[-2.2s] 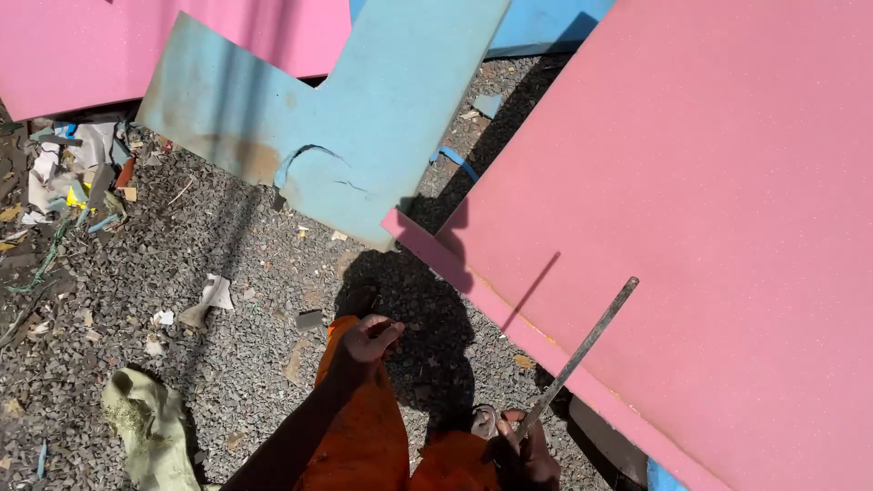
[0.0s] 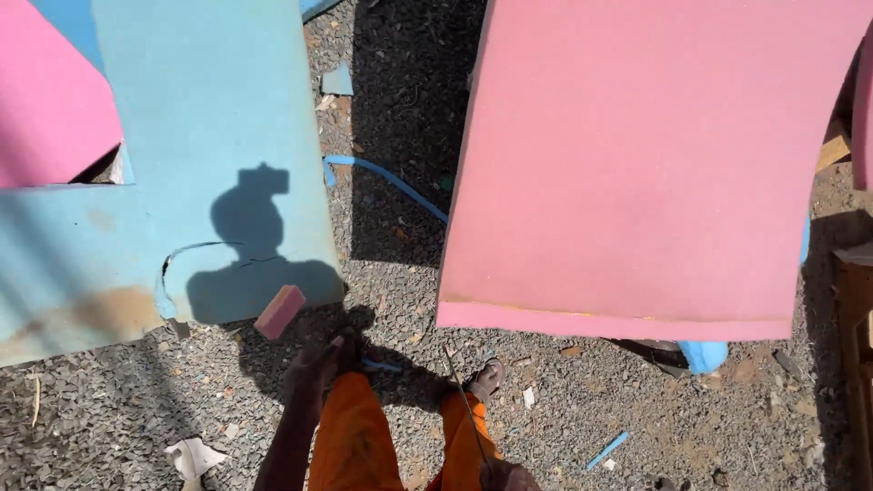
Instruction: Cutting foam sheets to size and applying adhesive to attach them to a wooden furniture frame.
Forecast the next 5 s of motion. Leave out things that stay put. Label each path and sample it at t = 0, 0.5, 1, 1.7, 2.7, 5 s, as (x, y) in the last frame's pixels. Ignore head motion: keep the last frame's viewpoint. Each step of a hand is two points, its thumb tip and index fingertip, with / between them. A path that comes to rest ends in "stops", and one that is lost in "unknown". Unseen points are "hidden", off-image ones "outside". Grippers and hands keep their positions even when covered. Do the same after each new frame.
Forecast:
hacksaw blade: (467, 405) (576, 440) outside (773, 274) outside hidden
large curved pink foam sheet: (648, 157) (638, 117) (686, 91) (802, 31) outside (731, 330)
long pink foam strip: hidden hidden hidden (720, 6) (720, 6) (786, 7)
left hand: (346, 333)/(335, 346) (480, 263)/(457, 261) (617, 308)/(534, 263) (693, 279)/(665, 290) outside (617, 83)/(604, 70)

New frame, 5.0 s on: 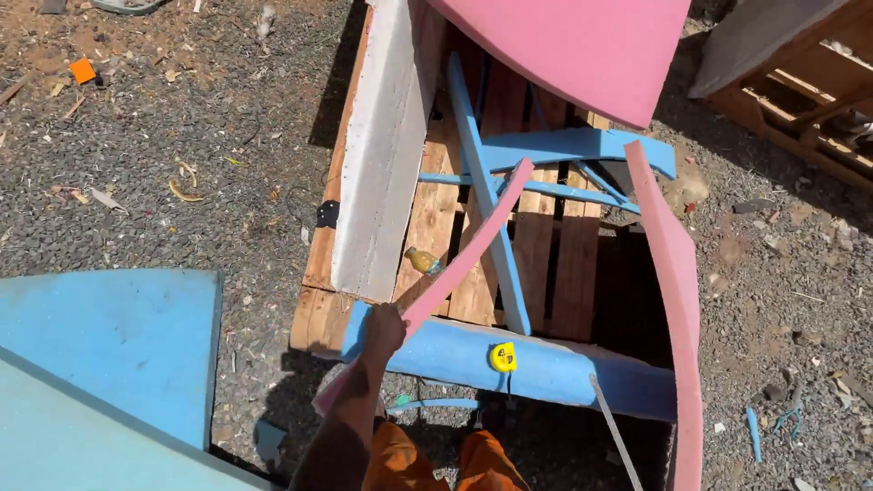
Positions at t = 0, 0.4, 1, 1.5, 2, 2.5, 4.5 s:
hacksaw blade: hidden (564, 319) (314, 181) (259, 118) outside outside outside
long pink foam strip: (439, 289) (380, 310) (152, 203) (145, 55) outside outside outside
left hand: (411, 318)/(395, 313) (377, 320)/(380, 300) (154, 263)/(170, 228) (42, 44)/(20, 38) outside outside outside

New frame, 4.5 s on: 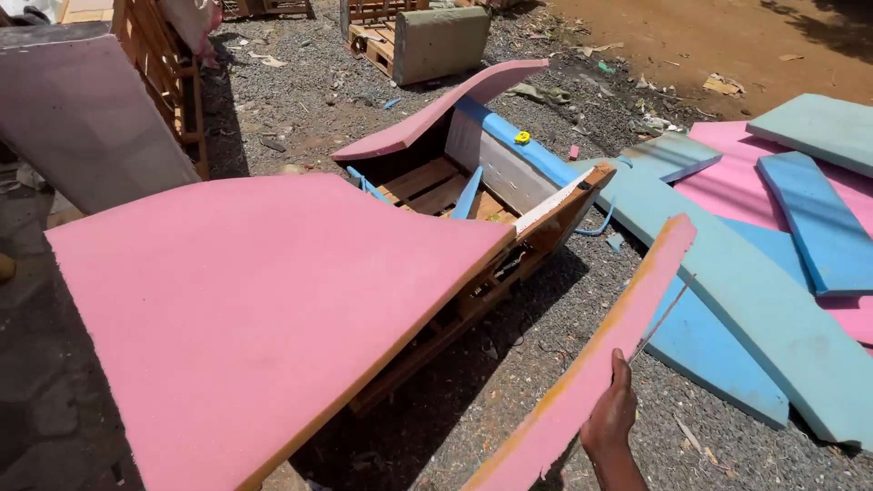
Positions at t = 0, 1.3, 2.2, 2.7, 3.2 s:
hacksaw blade: (663, 316) outside outside outside (629, 375)
large curved pink foam sheet: (252, 300) (271, 205) (304, 324) (453, 244) (453, 244)
long pink foam strip: (593, 371) outside outside outside (510, 437)
left hand: (216, 440)/(183, 468) (284, 158)/(281, 172) outside outside outside
right hand: (621, 359)/(611, 350) outside outside outside (571, 408)/(606, 415)

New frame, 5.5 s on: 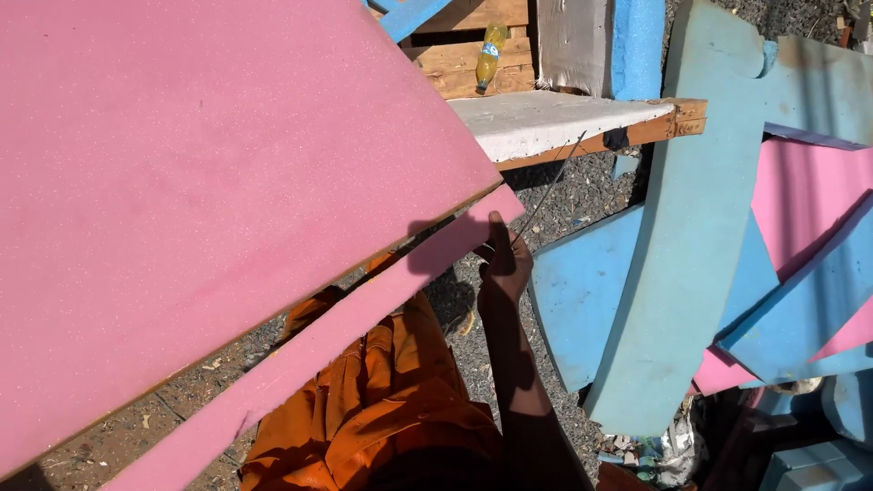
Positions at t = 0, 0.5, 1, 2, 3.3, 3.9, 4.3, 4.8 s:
hacksaw blade: (550, 188) (548, 186) (549, 180) (556, 174) (448, 285) (431, 290) (432, 285) (365, 326)
long pink foam strip: (314, 348) (313, 353) (286, 377) (243, 404) (202, 447) (185, 452) (178, 444) (141, 466)
right hand: (490, 215)/(490, 237) (486, 215)/(490, 235) (492, 214)/(493, 231) (492, 206)/(495, 239) (412, 315)/(411, 284) (383, 301)/(383, 286) (386, 296)/(389, 289) (336, 332)/(323, 335)

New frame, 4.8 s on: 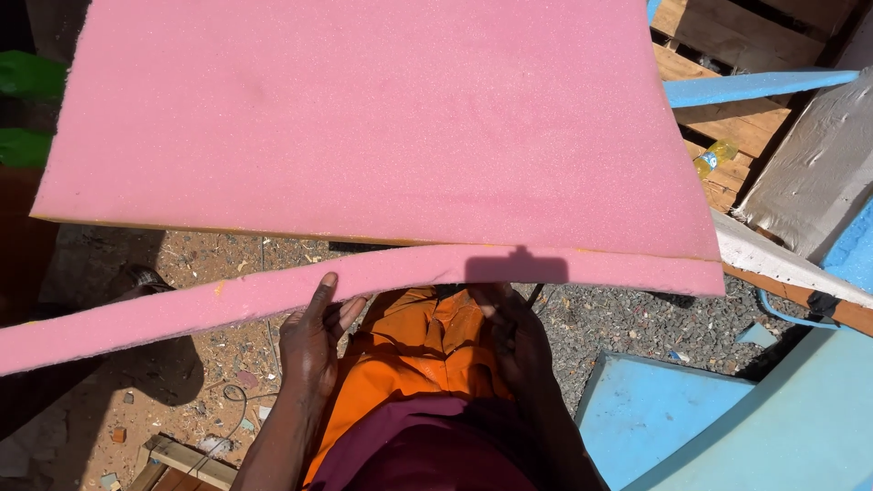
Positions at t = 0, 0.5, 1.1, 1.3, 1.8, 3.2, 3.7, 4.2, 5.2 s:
hacksaw blade: (535, 293) (509, 288) (509, 284) (526, 286) (702, 308) (412, 164) (329, 145) (288, 177) (276, 159)
long pink foam strip: (341, 277) (345, 269) (352, 259) (356, 257) (371, 257) (368, 251) (347, 255) (325, 255) (291, 253)
left hand: (340, 277)/(345, 302) (345, 266)/(343, 299) (351, 255)/(343, 288) (353, 252)/(347, 287) (353, 259)/(359, 254) (379, 251)/(384, 268) (290, 243)/(300, 252) (294, 254)/(304, 271) (158, 243)/(190, 268)
right hand: (511, 282)/(494, 279) (471, 268)/(468, 272) (479, 273)/(472, 282) (491, 279)/(483, 282) (629, 311)/(632, 312) (406, 271)/(437, 267) (351, 257)/(380, 254) (325, 275)/(340, 261) (307, 254)/(335, 249)

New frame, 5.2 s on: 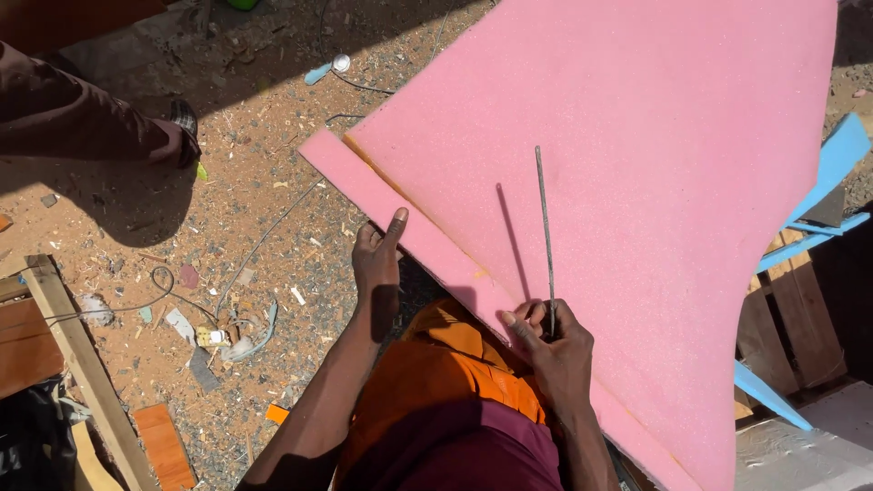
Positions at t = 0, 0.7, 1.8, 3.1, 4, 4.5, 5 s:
hacksaw blade: (546, 235) (330, 44) (293, 55) (294, 43) (568, 211) (538, 226) (622, 477)
large curved pink foam sheet: (607, 184) (616, 120) (614, 125) (631, 138) (574, 169) (600, 147) hidden
long pink foam strip: (491, 303) (478, 276) (460, 260) (457, 259) (475, 299) (493, 289) hidden
left hand: (403, 212)/(362, 223) (395, 207)/(380, 206) (401, 200)/(383, 207) (383, 175)/(372, 189) (461, 313)/(472, 320) (477, 284)/(480, 264) unknown
right hand: (504, 315)/(531, 331) (355, 77)/(369, 74) (352, 91)/(373, 104) (362, 99)/(379, 104) (531, 272)/(533, 274) (512, 285)/(515, 292) (562, 404)/(539, 387)

